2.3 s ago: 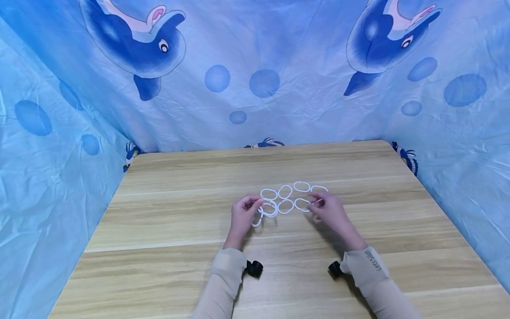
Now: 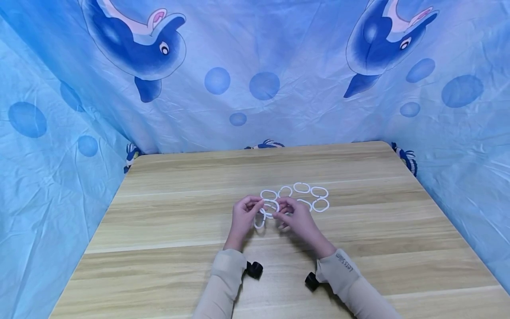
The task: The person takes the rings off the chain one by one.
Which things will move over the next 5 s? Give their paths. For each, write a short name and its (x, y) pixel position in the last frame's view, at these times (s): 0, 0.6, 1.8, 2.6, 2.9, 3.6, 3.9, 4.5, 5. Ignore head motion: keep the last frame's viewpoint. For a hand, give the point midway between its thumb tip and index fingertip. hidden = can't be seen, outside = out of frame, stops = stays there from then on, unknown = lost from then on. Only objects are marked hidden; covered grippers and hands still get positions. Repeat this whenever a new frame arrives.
white plastic oval ring: (270, 206) (272, 204) (276, 198) (277, 194) (278, 195) (279, 198) stops
white plastic oval ring: (260, 220) (263, 219) (272, 212) (271, 208) (270, 207) (269, 203) (267, 202) stops
right hand: (270, 211) (273, 209) (278, 204) (280, 199) (280, 199) stops

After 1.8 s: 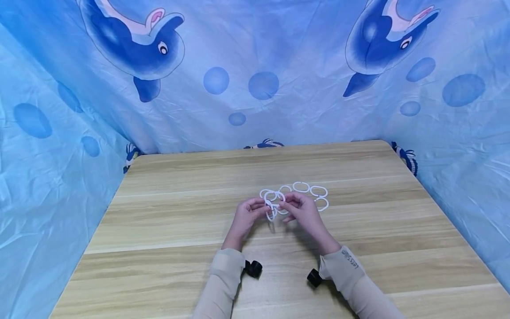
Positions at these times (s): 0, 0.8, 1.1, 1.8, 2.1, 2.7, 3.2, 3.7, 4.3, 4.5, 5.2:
white plastic oval ring: (271, 212) (271, 208) (270, 207) (268, 203) (266, 202) stops

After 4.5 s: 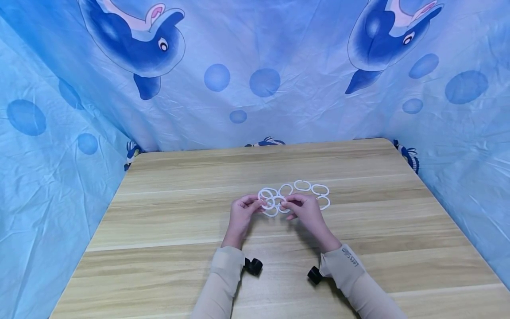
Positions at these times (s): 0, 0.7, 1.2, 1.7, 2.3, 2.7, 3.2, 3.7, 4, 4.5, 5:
white plastic oval ring: (266, 198) (266, 199) (261, 195) (255, 194) stops
left hand: (259, 202) (258, 201) (254, 197) (249, 196) (247, 198) (248, 199) (249, 200) stops

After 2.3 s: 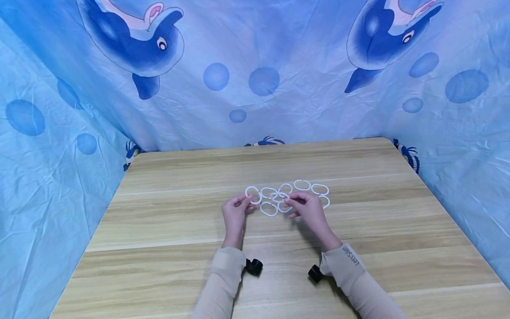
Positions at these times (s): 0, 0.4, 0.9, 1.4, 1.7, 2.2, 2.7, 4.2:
white plastic oval ring: (280, 198) (281, 196) (281, 196) (283, 197) (283, 196) (283, 196) (283, 200) (284, 219)
right hand: (282, 201) (281, 201) (282, 201) (284, 200) (284, 200) (284, 200) (285, 199) (286, 222)

